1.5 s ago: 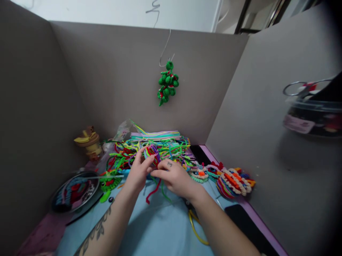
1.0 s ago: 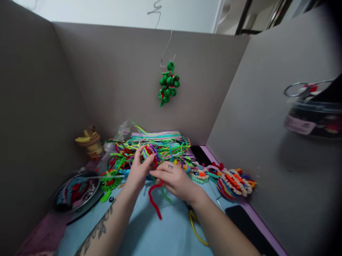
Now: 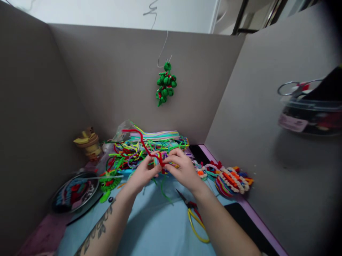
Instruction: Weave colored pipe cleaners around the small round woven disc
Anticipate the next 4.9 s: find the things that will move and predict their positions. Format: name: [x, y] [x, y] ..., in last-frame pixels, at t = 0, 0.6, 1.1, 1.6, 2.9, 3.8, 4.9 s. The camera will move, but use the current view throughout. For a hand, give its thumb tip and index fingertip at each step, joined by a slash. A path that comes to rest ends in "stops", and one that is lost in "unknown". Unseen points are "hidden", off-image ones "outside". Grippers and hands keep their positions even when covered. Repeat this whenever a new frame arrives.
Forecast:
red pipe cleaner: [142, 139] [131, 156] [128, 146] [136, 157] [148, 141] [159, 133] [163, 132]
left hand: [163, 165]/[160, 153] [163, 163]/[155, 148] [151, 156]/[151, 158] [153, 158]/[152, 159] [156, 156]/[155, 153] [163, 163]/[157, 148] [163, 162]/[158, 149]
right hand: [165, 163]/[162, 164] [162, 158]/[163, 163] [162, 162]/[164, 166] [163, 165]/[166, 170] [161, 163]/[160, 161] [167, 161]/[166, 160] [167, 161]/[167, 163]

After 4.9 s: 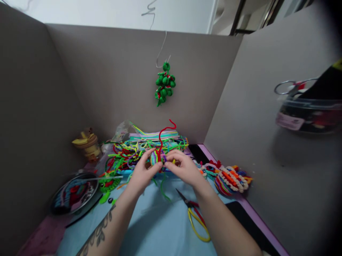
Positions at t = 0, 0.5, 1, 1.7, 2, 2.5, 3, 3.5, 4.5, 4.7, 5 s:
multicolored woven pipe cleaner disc: [158, 159] [164, 173] [162, 174] [157, 166] [157, 164] [159, 165] [158, 160] [152, 154] [161, 163] stops
red pipe cleaner: [162, 132] [176, 146] [172, 143] [161, 155] [162, 157] [163, 158] [164, 148] [157, 147] [161, 188] [162, 189] [166, 184]
left hand: [163, 162]/[157, 149] [164, 175]/[167, 160] [162, 177]/[166, 160] [160, 174]/[161, 156] [161, 172]/[162, 156] [161, 170]/[161, 154] [160, 166]/[158, 153] [154, 157]/[149, 145] [165, 168]/[164, 154] [166, 169]/[164, 155] [164, 167]/[162, 154]
right hand: [167, 161]/[167, 163] [190, 145]/[185, 144] [183, 149]/[183, 152] [163, 164]/[164, 168] [160, 170]/[160, 171] [159, 183]/[154, 158] [164, 164]/[166, 155] [154, 172]/[151, 175] [166, 161]/[163, 158] [168, 159]/[166, 159] [167, 158]/[165, 159]

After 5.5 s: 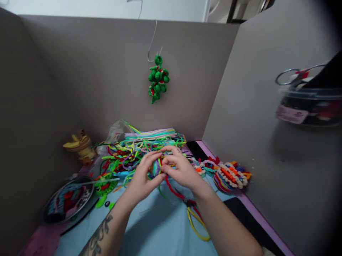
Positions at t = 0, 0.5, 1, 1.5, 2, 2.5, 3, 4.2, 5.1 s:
multicolored woven pipe cleaner disc: [157, 167] [151, 162] [163, 172] [153, 162] [153, 160] [154, 161] [159, 172] [157, 167] [155, 172]
red pipe cleaner: [172, 188] [156, 182] [185, 147] [139, 142] [144, 143] [145, 144] [160, 145] [164, 150] [168, 151]
left hand: [163, 172]/[162, 156] [156, 164]/[154, 150] [163, 181]/[172, 169] [158, 169]/[152, 150] [159, 166]/[151, 148] [158, 167]/[152, 151] [163, 176]/[163, 158] [162, 170]/[160, 156] [158, 174]/[160, 159]
right hand: [163, 164]/[163, 168] [157, 173]/[154, 175] [180, 146]/[183, 148] [161, 159]/[164, 159] [159, 158]/[160, 163] [160, 166]/[156, 163] [161, 168]/[158, 166] [171, 149]/[170, 147] [171, 151]/[170, 151]

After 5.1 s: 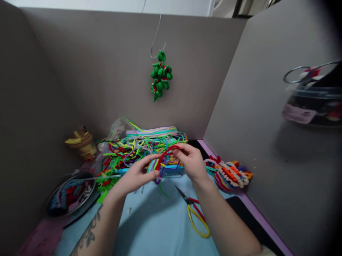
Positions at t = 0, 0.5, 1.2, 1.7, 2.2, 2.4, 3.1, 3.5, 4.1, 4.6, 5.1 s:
multicolored woven pipe cleaner disc: [156, 169] [158, 165] [156, 161] [158, 162] [158, 161] [156, 159] [147, 154] [155, 157] [157, 162] [156, 172] [155, 163]
red pipe cleaner: [170, 149] [166, 153] [161, 153] [163, 159] [163, 151] [162, 151] [153, 180] [153, 185] [149, 176] [151, 169] [148, 170]
left hand: [159, 171]/[161, 156] [162, 174]/[161, 153] [161, 168]/[156, 149] [161, 170]/[156, 149] [161, 167]/[156, 149] [159, 164]/[152, 148] [152, 158]/[143, 145] [160, 165]/[152, 149] [161, 167]/[157, 152] [157, 177]/[161, 163] [158, 168]/[158, 153]
right hand: [172, 149]/[172, 149] [164, 159]/[169, 155] [162, 165]/[158, 147] [164, 175]/[155, 151] [165, 166]/[163, 152] [163, 162]/[168, 165] [156, 208]/[159, 204] [163, 159]/[161, 154] [167, 157]/[162, 154] [162, 169]/[160, 171] [162, 160]/[160, 161]

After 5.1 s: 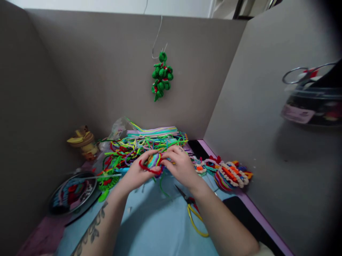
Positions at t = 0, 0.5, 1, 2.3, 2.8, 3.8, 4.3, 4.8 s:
red pipe cleaner: [149, 169] [171, 171] [156, 139] [142, 153] [146, 149] [149, 150] [162, 144] [155, 145]
left hand: [159, 167]/[159, 152] [163, 169]/[163, 153] [158, 163]/[157, 148] [161, 161]/[156, 148] [152, 152]/[158, 152] [164, 171]/[163, 157] stops
right hand: [162, 159]/[160, 160] [165, 160]/[165, 162] [164, 162]/[160, 157] [163, 164]/[154, 160] [162, 159]/[161, 158] [166, 165]/[162, 163] [162, 163]/[163, 163] [163, 156]/[165, 154]

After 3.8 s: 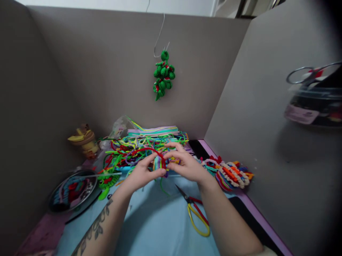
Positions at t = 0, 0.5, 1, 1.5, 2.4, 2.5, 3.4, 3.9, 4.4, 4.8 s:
multicolored woven pipe cleaner disc: [160, 165] [159, 163] [160, 163] [161, 161] [165, 186] [164, 180] [159, 168] [157, 166] [158, 164] [161, 164]
red pipe cleaner: [150, 149] [163, 143] [156, 144] [156, 147] [171, 165] [173, 159] [171, 165] [173, 166] [170, 163] [169, 162]
left hand: [165, 171]/[164, 156] [164, 171]/[162, 153] [166, 171]/[163, 151] [167, 169]/[162, 152] [163, 192]/[170, 172] [163, 188]/[167, 169] [162, 178]/[163, 160] [162, 175]/[160, 156] [163, 173]/[161, 153] [164, 172]/[162, 155]
right hand: [167, 165]/[162, 162] [163, 163]/[164, 162] [164, 156]/[166, 153] [163, 156]/[169, 150] [171, 156]/[162, 156] [172, 154]/[165, 154] [164, 160]/[169, 162] [164, 164]/[165, 164] [164, 161]/[165, 164] [164, 179]/[162, 164]

